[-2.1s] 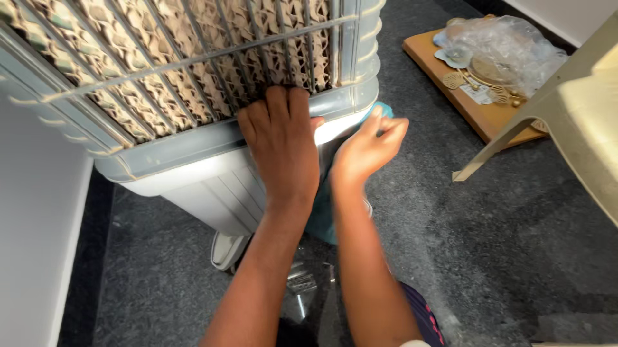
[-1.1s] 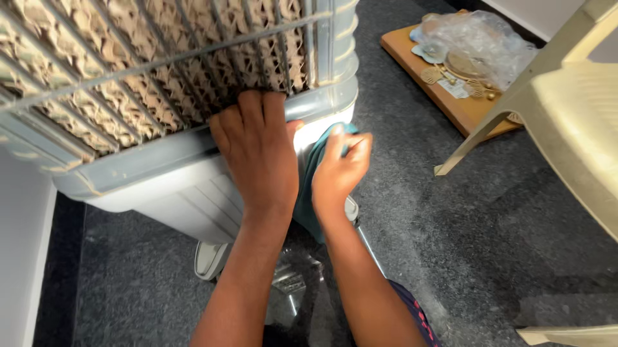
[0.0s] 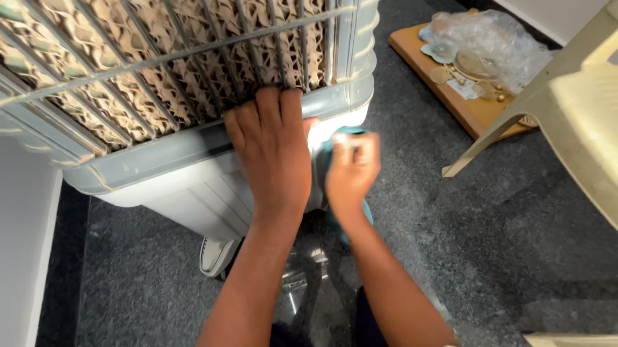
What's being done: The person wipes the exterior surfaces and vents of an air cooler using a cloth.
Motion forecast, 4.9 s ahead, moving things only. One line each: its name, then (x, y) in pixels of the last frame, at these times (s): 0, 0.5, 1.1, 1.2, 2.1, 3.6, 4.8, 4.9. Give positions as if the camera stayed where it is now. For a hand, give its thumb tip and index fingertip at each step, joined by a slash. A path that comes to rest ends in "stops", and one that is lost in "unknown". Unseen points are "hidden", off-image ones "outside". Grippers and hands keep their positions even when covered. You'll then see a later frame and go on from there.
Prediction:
teal cloth: (330, 159) (328, 162) (325, 197) (326, 198) (354, 211) (331, 163) (392, 208) (378, 225)
grey and white air cooler: (198, 114) (199, 113) (203, 114) (205, 115) (207, 116) (199, 116) (131, 119) (111, 127)
left hand: (315, 120)/(295, 98) (314, 122)/(292, 100) (314, 123)/(291, 100) (315, 122)/(291, 99) (314, 120)/(289, 98) (311, 122)/(288, 101) (243, 172)/(233, 163) (236, 176)/(214, 162)
right hand: (353, 129)/(357, 142) (339, 150)/(343, 146) (339, 162)/(346, 167) (339, 161)/(346, 166) (328, 165)/(335, 171) (304, 173)/(315, 160) (360, 135)/(360, 116) (326, 167)/(330, 136)

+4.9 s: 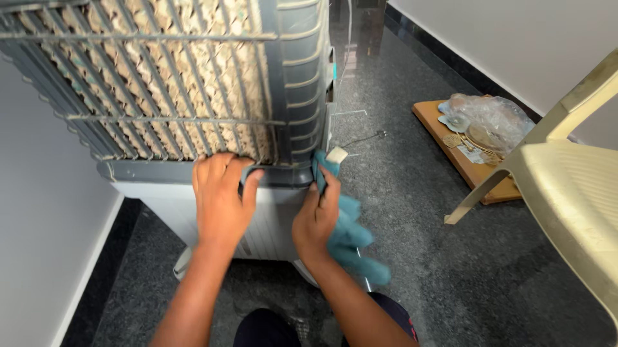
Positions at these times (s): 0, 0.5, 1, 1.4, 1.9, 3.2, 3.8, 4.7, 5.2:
teal cloth: (348, 227) (314, 224) (315, 169) (348, 208) (325, 177) (325, 162) (324, 153) (321, 175) (308, 217)
grey and white air cooler: (203, 133) (194, 135) (196, 139) (204, 131) (205, 126) (204, 139) (216, 137) (195, 153) (186, 155)
left hand: (259, 173)/(249, 161) (230, 159)/(187, 141) (231, 157)/(187, 144) (215, 166)/(190, 151) (260, 158)/(234, 139) (260, 168)/(231, 151) (260, 168)/(233, 150) (257, 167)/(237, 148) (255, 175)/(242, 151)
right hand: (317, 180)/(322, 161) (319, 155)/(326, 135) (317, 163)/(323, 149) (387, 133)/(381, 129) (352, 131)/(343, 129) (326, 168)/(320, 158) (330, 131)/(327, 121) (323, 136)/(320, 122) (305, 195)/(307, 177)

